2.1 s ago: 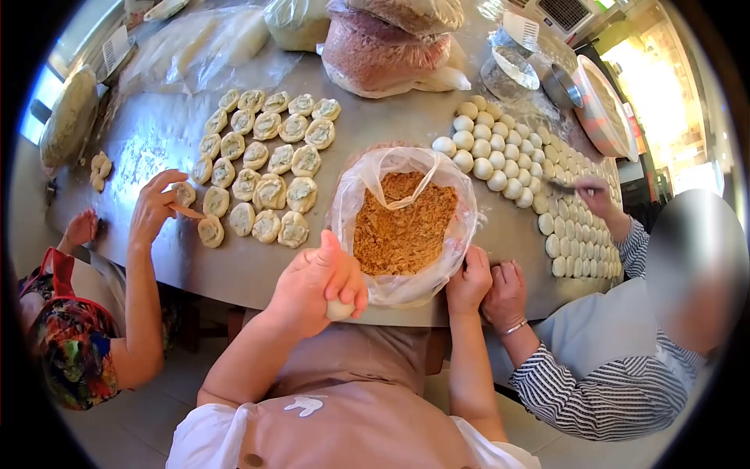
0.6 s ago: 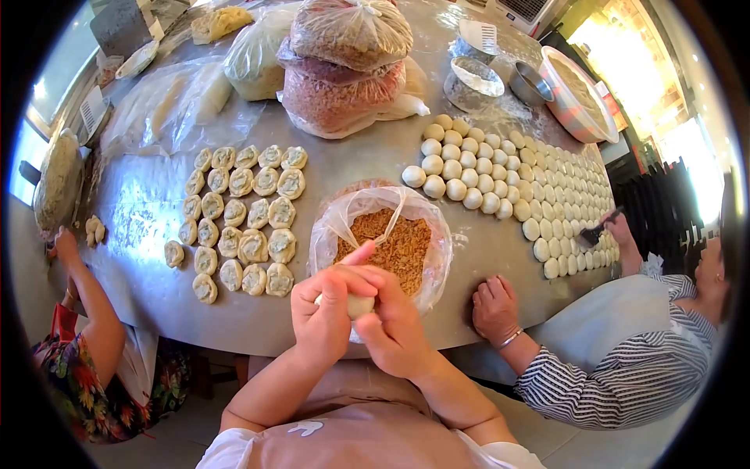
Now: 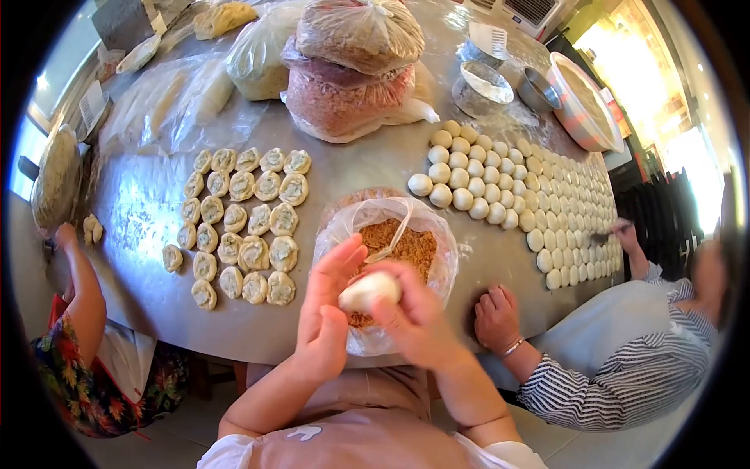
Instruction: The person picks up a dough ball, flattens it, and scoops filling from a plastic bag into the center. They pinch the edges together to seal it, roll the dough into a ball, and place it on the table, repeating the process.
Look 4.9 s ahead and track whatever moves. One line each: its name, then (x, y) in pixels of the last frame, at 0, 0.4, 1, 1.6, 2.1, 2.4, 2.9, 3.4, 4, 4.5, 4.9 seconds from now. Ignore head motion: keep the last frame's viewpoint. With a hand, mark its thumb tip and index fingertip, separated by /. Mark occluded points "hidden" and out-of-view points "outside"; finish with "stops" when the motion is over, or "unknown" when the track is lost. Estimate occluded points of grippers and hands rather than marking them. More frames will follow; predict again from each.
smooth white dough ball: (373, 292) (456, 124) (444, 123) (434, 123) stops
plastic bag of orange filling: (390, 258) (390, 258) (390, 258) (389, 272) (414, 285) (453, 318) (451, 331) (386, 288) (374, 300) (340, 307) (331, 300)
left hand: (327, 302)/(352, 247) (260, 275)/(274, 259) (291, 275)/(287, 252) (369, 275)/(375, 259) (356, 270)/(356, 299) (431, 282)/(501, 212) (475, 338)/(535, 281) (296, 242)/(284, 268) (433, 304)/(428, 299) (462, 337)/(456, 305) (420, 318)/(406, 309)
right hand: (369, 302)/(371, 269) (447, 131)/(460, 114) (422, 126)/(428, 115) (412, 336)/(422, 327) (502, 345)/(486, 350) (603, 309)/(574, 304) (490, 354)/(493, 369) (465, 291)/(477, 301) (464, 310)/(462, 291) (387, 328)/(387, 299) (411, 304)/(401, 298)

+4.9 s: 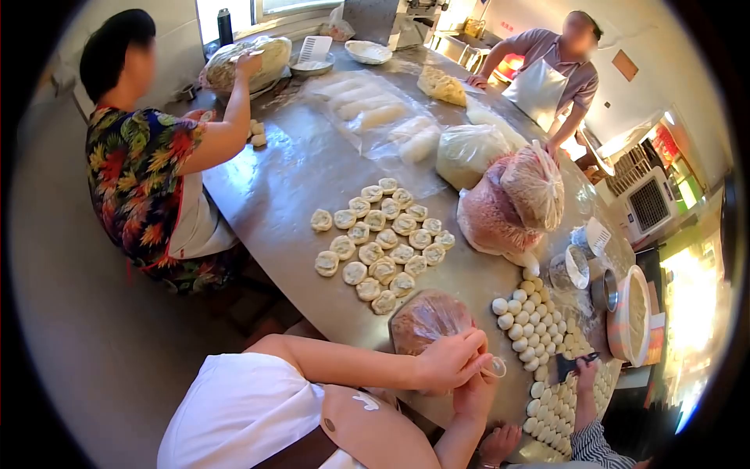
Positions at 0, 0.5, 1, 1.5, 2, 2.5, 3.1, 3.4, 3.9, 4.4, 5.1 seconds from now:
plastic bag of orange filling: (429, 328) (491, 357) (495, 390) (510, 392) (575, 441) outside outside (532, 465) (564, 450) (571, 449) outside
plastic bag of brown nut filling: (533, 188) (533, 188) (533, 188) (533, 188) (533, 188) (533, 188) (533, 188) (535, 190) (507, 177) (488, 226) (444, 340)
left hand: (486, 358)/(480, 351) (478, 351)/(481, 349) (469, 352)/(467, 351) (477, 325)/(494, 317) (423, 311)/(429, 314) (439, 329)/(438, 325) (451, 325)/(456, 322) (538, 213)/(540, 194) (542, 171)/(532, 165) (544, 212)/(540, 207) (463, 346)/(464, 345)
right hand: (478, 354)/(472, 349) (473, 362)/(479, 355) (475, 375)/(483, 378) (498, 359)/(505, 358) (574, 447)/(573, 443) outside outside outside outside outside (448, 376)/(474, 367)

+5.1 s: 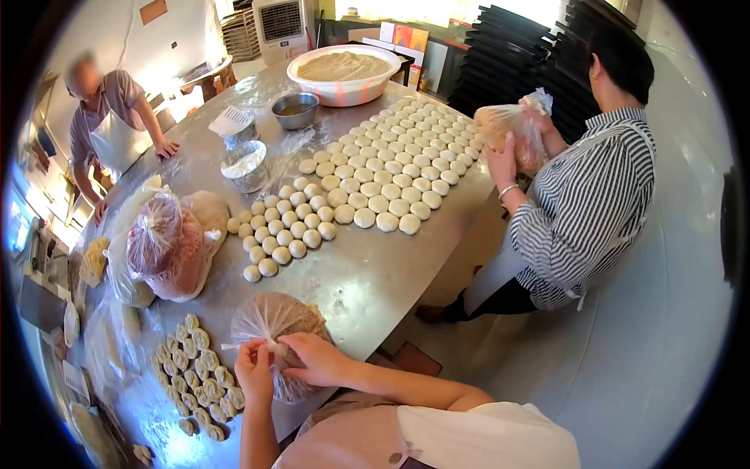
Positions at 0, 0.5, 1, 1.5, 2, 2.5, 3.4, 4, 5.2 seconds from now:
plastic bag of brown nut filling: (279, 340) (278, 339) (273, 343) (275, 346) (253, 345) (240, 339) (245, 350) (257, 334) (256, 333)
left hand: (262, 345)/(263, 343) (266, 345)/(248, 329) (262, 361)/(220, 343) (285, 357)/(272, 356) (240, 369)/(231, 372) (266, 397)/(260, 402) (294, 409)/(299, 392) (255, 378)/(237, 363) (192, 324)/(196, 324)
right hand: (288, 369)/(282, 339) (273, 354)/(266, 336) (265, 343)/(267, 339) (272, 323)/(265, 308) (224, 297)/(223, 296) (223, 267)/(221, 265) (293, 332)/(282, 314) (293, 297)/(288, 288) (253, 255)/(256, 262)

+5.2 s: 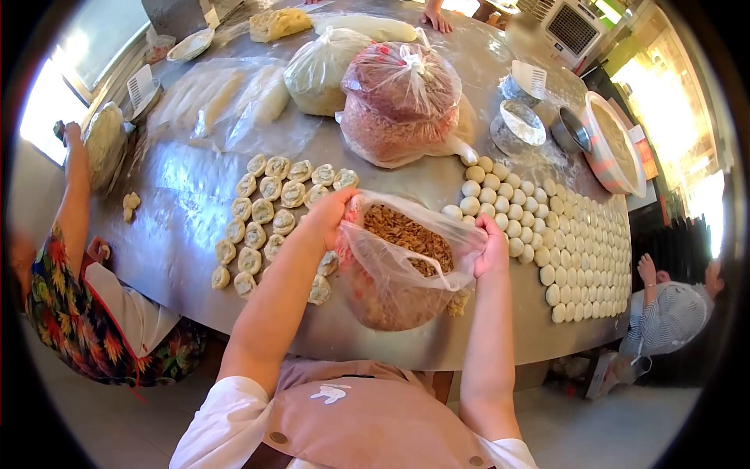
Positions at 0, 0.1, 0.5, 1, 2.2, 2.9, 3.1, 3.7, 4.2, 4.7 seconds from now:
plastic bag of brown nut filling: (403, 263) (403, 263) (387, 256) (395, 255) (398, 267) stops
left hand: (357, 190)/(365, 197) (356, 195)/(362, 205) (397, 288)/(399, 271) (381, 308)/(384, 295) (375, 336)/(379, 334) (377, 325)/(363, 278) (378, 326)/(371, 290) (394, 301)/(398, 288) (395, 294)/(389, 301) (394, 276)/(393, 293)
right hand: (482, 214)/(482, 223) (491, 218)/(488, 225) (426, 278)/(429, 273) (429, 315)/(435, 310) (418, 335)/(423, 330) (431, 274)/(436, 259) (415, 298)/(417, 290) (403, 300)/(407, 289) (402, 298)/(406, 298) (408, 288)/(408, 296)

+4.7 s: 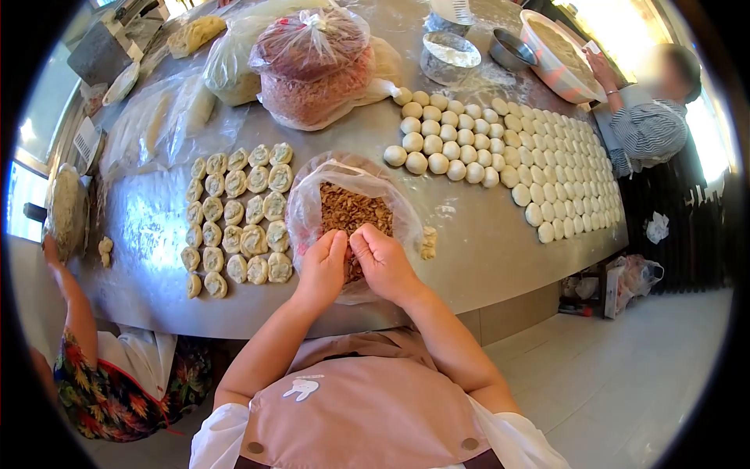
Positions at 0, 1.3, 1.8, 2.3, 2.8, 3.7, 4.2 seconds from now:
dough disc with pale paste: (257, 269) (257, 269) (257, 269) (257, 269) (257, 269) (256, 266) (276, 275)
left hand: (340, 231)/(344, 249) (352, 238)/(354, 250) (347, 239)/(349, 256) (338, 236)/(335, 243) (293, 294)/(289, 299) (265, 268)/(258, 277) (267, 261)/(282, 249)
right hand: (352, 238)/(357, 247) (358, 237)/(364, 249) (352, 242)/(360, 251) (361, 233)/(362, 232) (374, 242)/(387, 221) (344, 254)/(351, 222) (347, 256)/(350, 232)

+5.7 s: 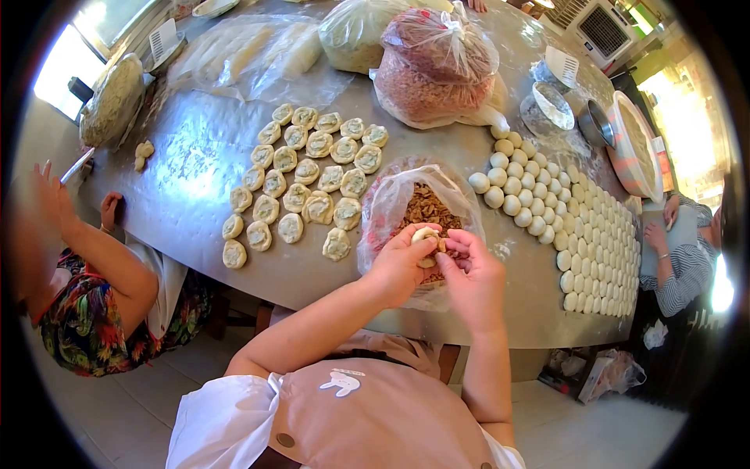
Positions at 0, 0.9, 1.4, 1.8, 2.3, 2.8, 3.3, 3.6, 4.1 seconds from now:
dough disc with pale paste: (427, 244) (422, 245) (428, 251) (430, 258) (449, 262) (454, 251) (446, 257) hidden hidden
left hand: (432, 237)/(437, 227) (425, 236)/(435, 229) (429, 238)/(443, 232) (434, 251)/(447, 240) (441, 244)/(462, 232) (442, 252)/(452, 223) (441, 247)/(451, 212) (440, 230)/(445, 200) (435, 215)/(449, 247)
right hand: (442, 255)/(449, 233) (433, 256)/(438, 239) (436, 263)/(466, 228) (413, 274)/(435, 236) (459, 257)/(452, 237) (489, 237)/(465, 215) (468, 236)/(440, 238) (444, 245)/(445, 220) (503, 258)/(482, 207)

